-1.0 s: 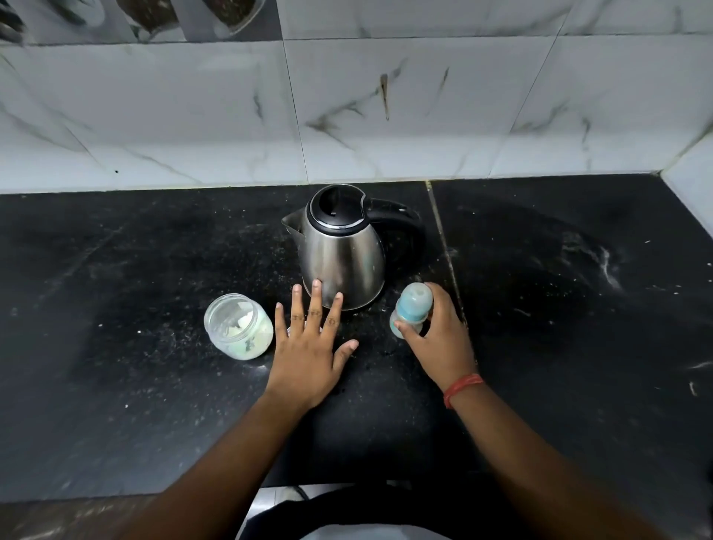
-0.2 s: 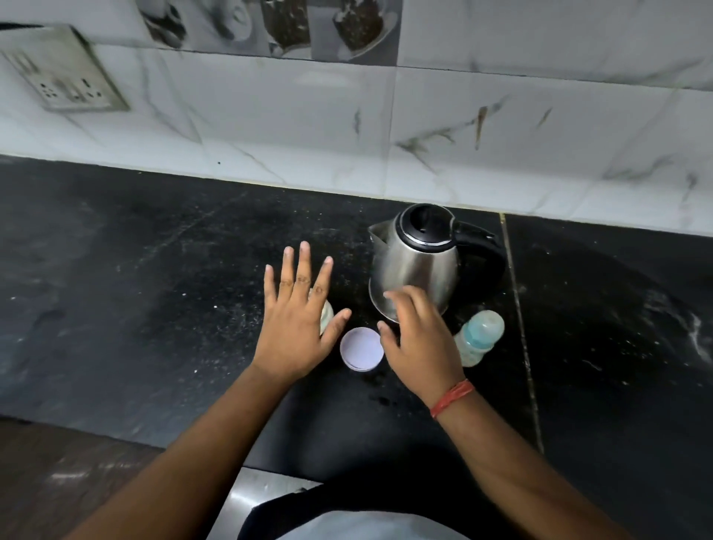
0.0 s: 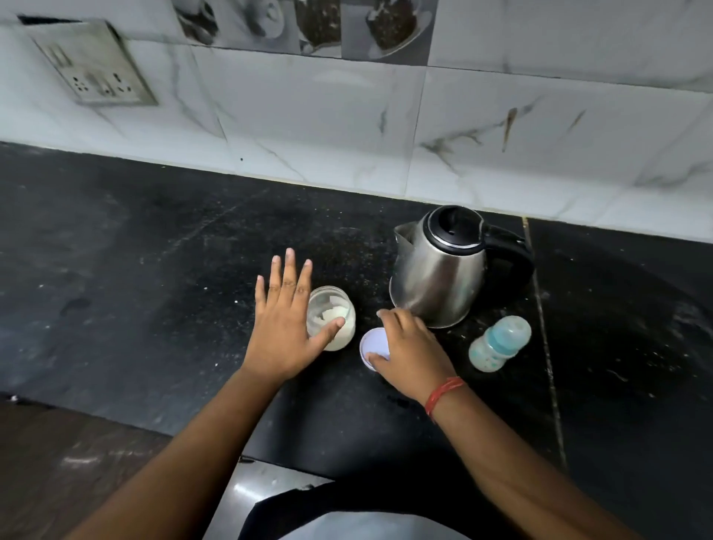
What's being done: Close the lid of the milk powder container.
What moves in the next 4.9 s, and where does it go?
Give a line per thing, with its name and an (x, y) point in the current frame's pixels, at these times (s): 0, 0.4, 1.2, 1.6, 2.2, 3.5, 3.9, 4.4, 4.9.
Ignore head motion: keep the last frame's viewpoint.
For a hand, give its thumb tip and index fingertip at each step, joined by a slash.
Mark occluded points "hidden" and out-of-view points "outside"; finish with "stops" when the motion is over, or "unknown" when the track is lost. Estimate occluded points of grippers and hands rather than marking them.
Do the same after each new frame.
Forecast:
clear milk powder jar: (331, 317) (329, 316) (348, 308) (379, 301) (389, 305) (386, 295) (390, 293) (392, 298) (404, 289)
round lavender jar lid: (374, 347) (372, 348) (398, 331) (439, 288) (411, 290) (408, 286) (417, 282) (421, 288) (421, 266)
left hand: (340, 318)/(305, 262) (346, 339)/(310, 284) (368, 329)/(348, 282) (400, 322)/(379, 270) (411, 325)/(394, 268) (418, 325)/(398, 259) (421, 319)/(402, 249) (417, 336)/(412, 264) (429, 319)/(420, 254)
right hand: (369, 355)/(380, 312) (363, 366)/(374, 322) (384, 348)/(400, 301) (420, 300)/(443, 257) (402, 318)/(413, 278) (395, 288)/(435, 273) (409, 302)/(402, 235) (405, 312)/(401, 248) (401, 272)/(423, 236)

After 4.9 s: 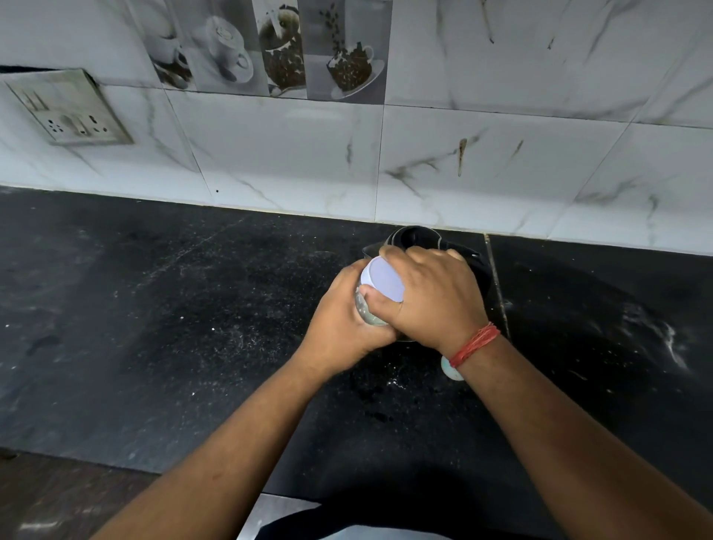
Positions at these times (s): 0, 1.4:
clear milk powder jar: (369, 303) (334, 347)
round lavender jar lid: (383, 281) (334, 330)
left hand: (394, 329)/(383, 270) (354, 369)/(325, 314)
right hand: (365, 287)/(385, 254) (354, 368)/(351, 324)

